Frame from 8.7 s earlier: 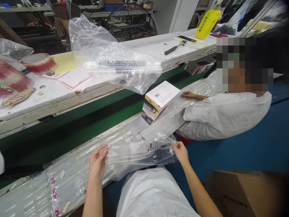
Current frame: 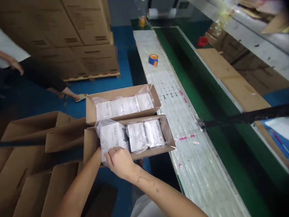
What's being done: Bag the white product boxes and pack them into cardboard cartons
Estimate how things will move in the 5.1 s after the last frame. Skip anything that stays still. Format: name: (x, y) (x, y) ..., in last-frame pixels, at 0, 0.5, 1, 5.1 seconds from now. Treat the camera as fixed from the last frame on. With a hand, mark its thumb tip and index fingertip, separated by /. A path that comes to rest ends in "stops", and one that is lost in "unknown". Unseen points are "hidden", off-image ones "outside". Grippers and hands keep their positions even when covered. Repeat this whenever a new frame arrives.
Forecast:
clear plastic bag: (112, 137) (128, 132) stops
white product box stack: (113, 139) (126, 133) stops
right hand: (105, 154)/(108, 158) outside outside outside

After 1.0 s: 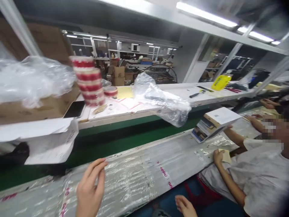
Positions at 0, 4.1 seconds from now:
left hand: (101, 173)/(106, 167) outside
right hand: (175, 195)/(175, 198) (160, 148)/(159, 149)

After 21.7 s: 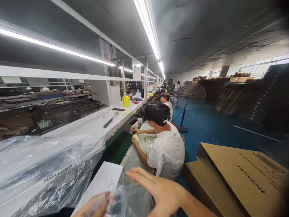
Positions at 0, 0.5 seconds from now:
clear plastic bag: (129, 201) outside
right hand: outside/(122, 180) (131, 173)/(136, 180)

